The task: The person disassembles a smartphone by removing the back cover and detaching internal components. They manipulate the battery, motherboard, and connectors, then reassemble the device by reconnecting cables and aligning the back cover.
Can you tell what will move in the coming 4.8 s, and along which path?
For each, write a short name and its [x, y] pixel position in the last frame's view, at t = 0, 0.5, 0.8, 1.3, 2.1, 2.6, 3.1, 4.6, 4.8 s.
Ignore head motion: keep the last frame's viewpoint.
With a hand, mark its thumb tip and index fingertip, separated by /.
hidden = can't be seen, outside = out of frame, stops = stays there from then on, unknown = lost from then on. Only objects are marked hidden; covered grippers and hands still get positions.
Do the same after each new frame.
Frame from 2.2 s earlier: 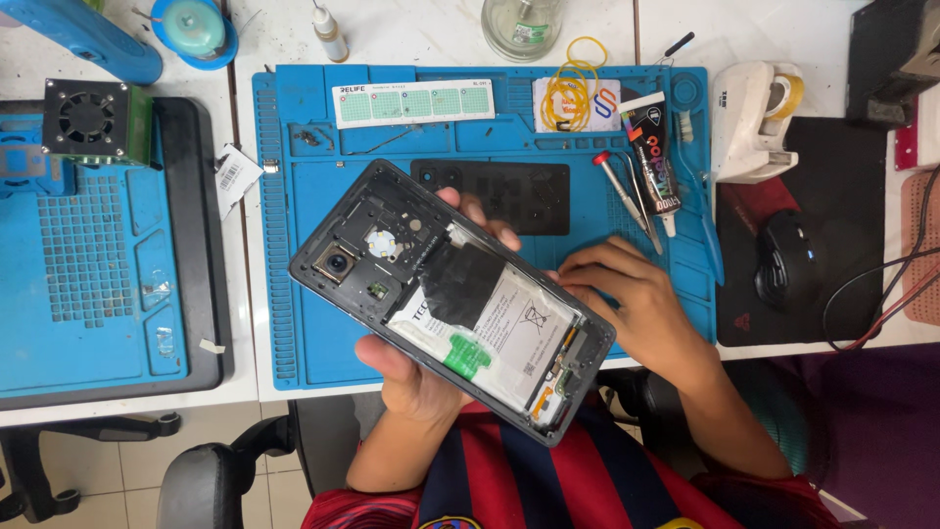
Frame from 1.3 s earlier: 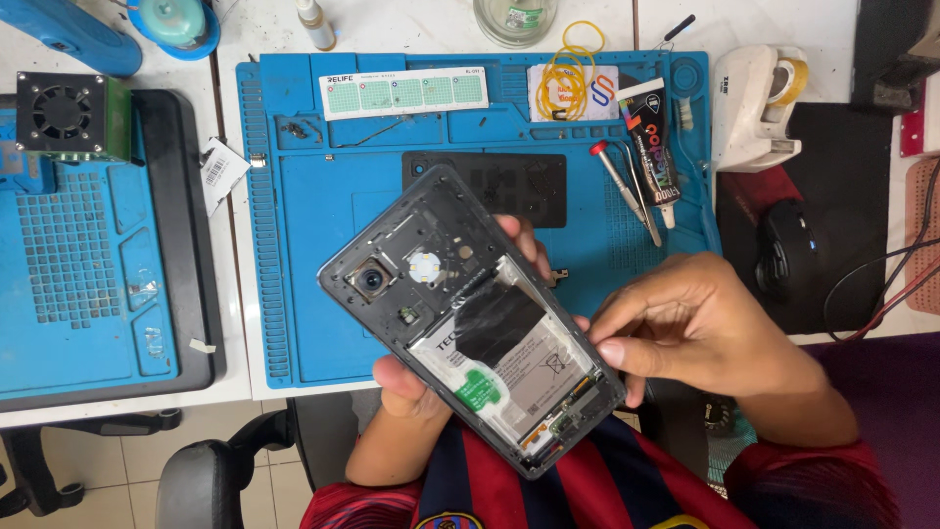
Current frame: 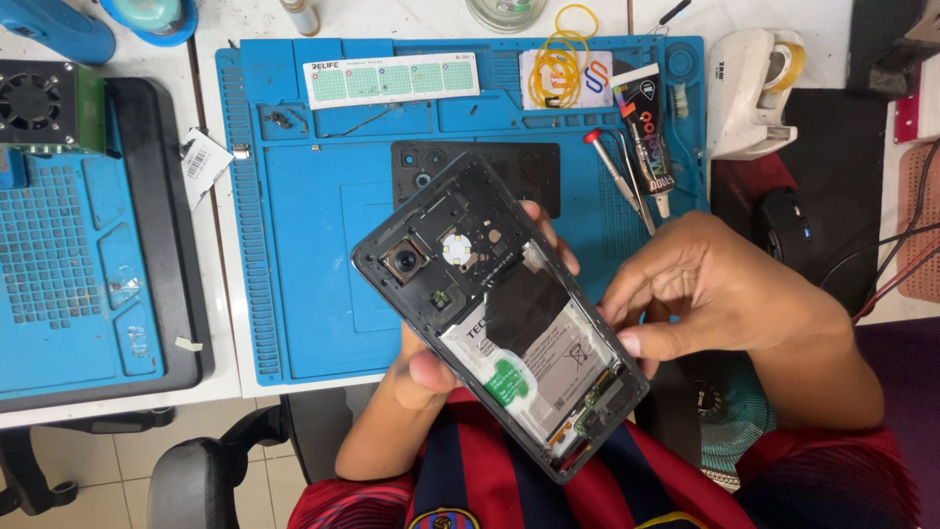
smartphone body with screen and battery: [501, 316] [505, 320] [495, 312] [493, 318] [499, 319] [500, 320] [486, 301] [484, 271] [502, 278]
dark blue phone midframe housing: [498, 312] [502, 316] [492, 308] [490, 314] [496, 316] [497, 317] [483, 297] [482, 267] [500, 274]
left hand: [415, 377]/[525, 208] [443, 391]/[526, 222] [415, 383]/[517, 205] [413, 386]/[525, 212] [433, 402]/[530, 223] [427, 397]/[531, 223] [401, 367]/[510, 196] [481, 252]/[506, 219] [504, 264]/[524, 239]
right hand: [627, 345]/[602, 331] [625, 352]/[603, 329] [623, 338]/[596, 319] [627, 356]/[605, 327] [622, 358]/[604, 330] [624, 368]/[593, 335] [620, 344]/[584, 315] [555, 301]/[565, 268] [561, 267]/[580, 244]

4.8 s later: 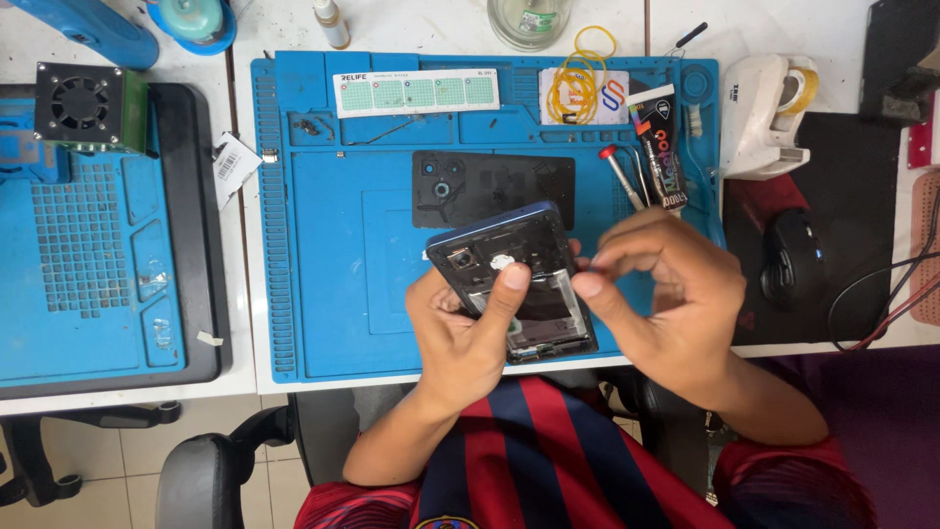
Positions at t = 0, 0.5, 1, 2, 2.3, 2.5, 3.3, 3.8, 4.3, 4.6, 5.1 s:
smartphone body with screen and battery: [519, 284] [542, 295] [507, 267] [485, 270] [487, 265] [489, 270] [499, 287] [503, 283] [508, 274] [515, 277] [546, 277]
dark blue phone midframe housing: [517, 279] [542, 288] [507, 263] [493, 262] [496, 255] [498, 258] [505, 267] [508, 262] [520, 257] [528, 255] [564, 259]
left hand: [523, 269]/[542, 246] [472, 249]/[529, 212] [448, 288]/[453, 175] [545, 322]/[425, 189] [539, 311]/[461, 207] [540, 312]/[479, 215] [549, 315]/[498, 236] [550, 314]/[515, 246] [544, 313]/[547, 254] [539, 311]/[553, 260] [545, 317]/[512, 214]
right hand: [576, 275]/[595, 254] [580, 231]/[583, 200] [543, 327]/[571, 223] [546, 319]/[541, 274] [532, 298]/[531, 265] [528, 304]/[531, 256] [533, 294]/[551, 250] [545, 287]/[555, 257] [584, 285]/[589, 261] [589, 278]/[599, 256] [610, 286]/[608, 242]

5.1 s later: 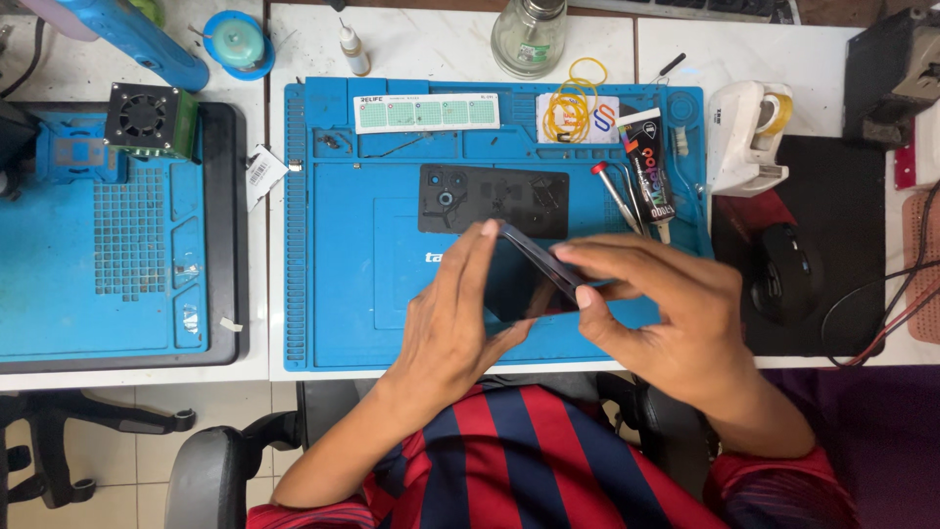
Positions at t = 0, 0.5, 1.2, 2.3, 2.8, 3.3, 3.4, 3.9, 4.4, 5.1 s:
smartphone body with screen and battery: [521, 281] [523, 289] [522, 292] [525, 303] [511, 296] [465, 293] [453, 291] [352, 339] [229, 382] [188, 346]
dark blue phone midframe housing: [538, 264] [524, 268] [524, 271] [530, 278] [520, 278] [465, 272] [452, 271] [372, 312] [228, 390] [123, 367]
left hand: [528, 324]/[489, 223] [507, 308]/[543, 246] [510, 310]/[549, 256] [524, 326]/[570, 274] [512, 327]/[566, 281] [470, 319]/[503, 269] [458, 313]/[484, 266] [385, 360]/[275, 291] [308, 421]/[183, 322] [254, 399]/[175, 297]
right hand: [576, 287]/[571, 245] [591, 296]/[570, 250] [603, 300]/[591, 274] [633, 324]/[604, 276] [610, 329]/[576, 280] [562, 296]/[515, 240] [546, 283]/[502, 241] [423, 380]/[311, 265] [255, 421]/[123, 329] [164, 416]/outside

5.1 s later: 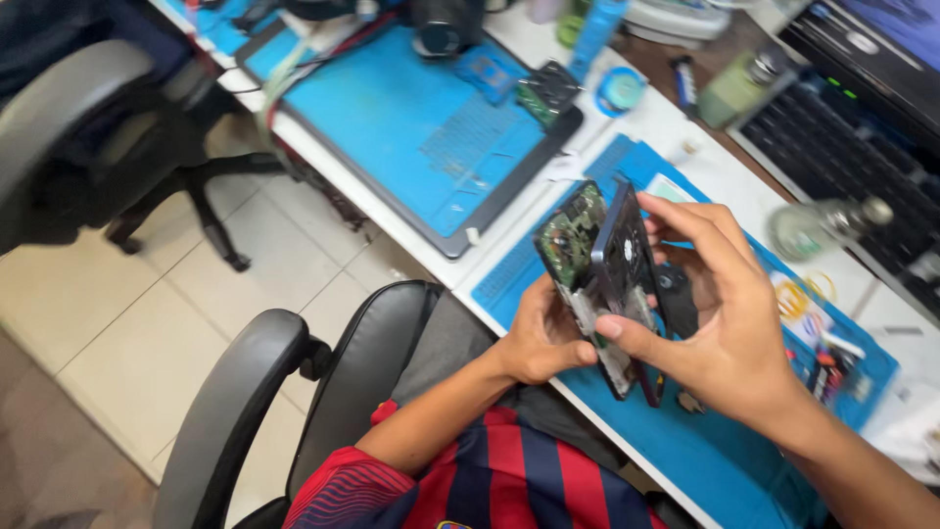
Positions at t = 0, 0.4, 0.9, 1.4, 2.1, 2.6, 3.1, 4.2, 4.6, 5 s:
smartphone body with screen and battery: [586, 289] [621, 265] [680, 296] [726, 333] [740, 342] [736, 347] [738, 349] [747, 366] stops
dark blue phone midframe housing: [630, 287] [695, 263] [779, 254] [790, 297] [776, 337] [806, 353] [813, 353] [788, 355] [780, 354] [775, 356]
left hand: [590, 356]/[603, 259] [582, 286]/[623, 239] [650, 297]/[693, 279] [693, 330]/[735, 335] [705, 344]/[785, 337] [729, 364]/[774, 344] [735, 360]/[775, 343] [726, 335]/[785, 352] [718, 330]/[796, 354] [715, 336]/[793, 361]
right hand: [600, 324]/[640, 199] [662, 284]/[743, 172] [722, 270]/[855, 180] [711, 302]/[844, 254] [806, 354]/[840, 326] [786, 345]/[814, 338] [817, 335]/[829, 336] [785, 346]/[809, 337] [848, 375]/[819, 325] [824, 368]/[847, 361]

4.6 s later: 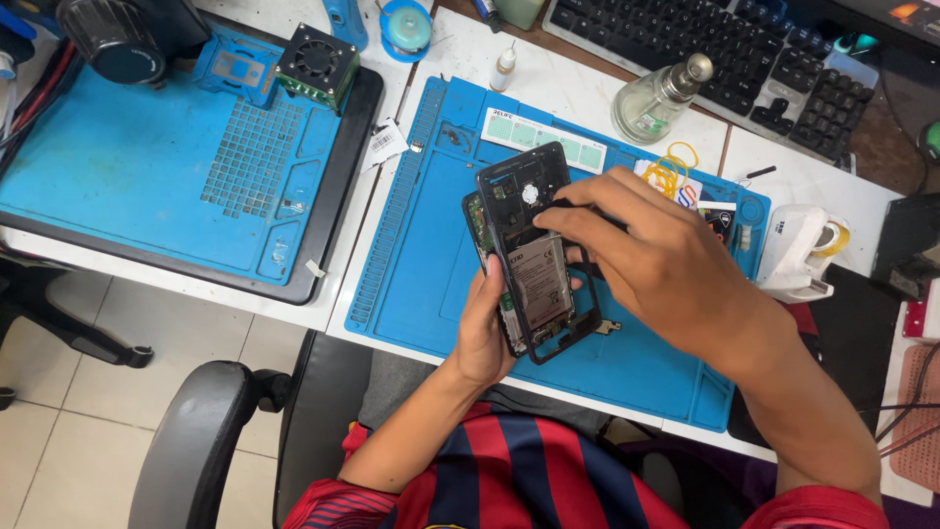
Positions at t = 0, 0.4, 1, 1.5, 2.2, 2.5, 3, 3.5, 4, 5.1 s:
smartphone body with screen and battery: [524, 269] [523, 267] [527, 264] [529, 264] [540, 282] [545, 288] [553, 305] [554, 300] [561, 309] [567, 317]
dark blue phone midframe housing: [539, 250] [538, 251] [536, 252] [535, 258] [540, 279] [545, 285] [553, 302] [554, 296] [561, 304] [567, 323]
left hand: [487, 254]/[553, 235] [490, 257]/[555, 239] [483, 258]/[546, 241] [494, 252]/[551, 242] [490, 254]/[574, 250] [491, 257]/[581, 247] [502, 274]/[585, 260] [523, 261]/[537, 252] [526, 274]/[533, 242] [539, 317]/[561, 270]
right hand: [588, 244]/[549, 216] [572, 247]/[582, 233] [546, 273]/[557, 251] [534, 257]/[546, 248] [541, 230]/[558, 208] [589, 198]/[575, 186] [595, 237]/[583, 207] [610, 250]/[604, 227] [607, 267]/[601, 246] [594, 331]/[617, 317]

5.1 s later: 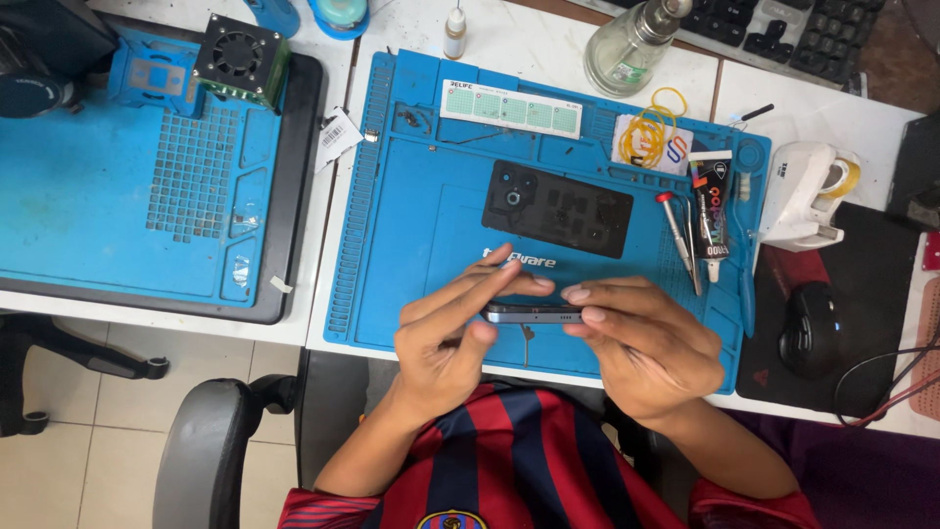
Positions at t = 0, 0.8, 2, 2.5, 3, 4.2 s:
smartphone body with screen and battery: [532, 310] [535, 297] [534, 315] [530, 336] [529, 332] [526, 279]
dark blue phone midframe housing: [532, 317] [535, 300] [534, 313] [530, 333] [530, 330] [543, 267]
left hand: [495, 320]/[518, 259] [504, 305]/[523, 278] [496, 282]/[498, 250] [493, 281]/[500, 256] [473, 288]/[567, 281] [567, 323]/[507, 219]
right hand: [567, 316]/[587, 303] [571, 295]/[583, 275] [588, 262]/[587, 244] [577, 253]/[571, 240] [581, 232]/[571, 223] [541, 302]/[562, 246]

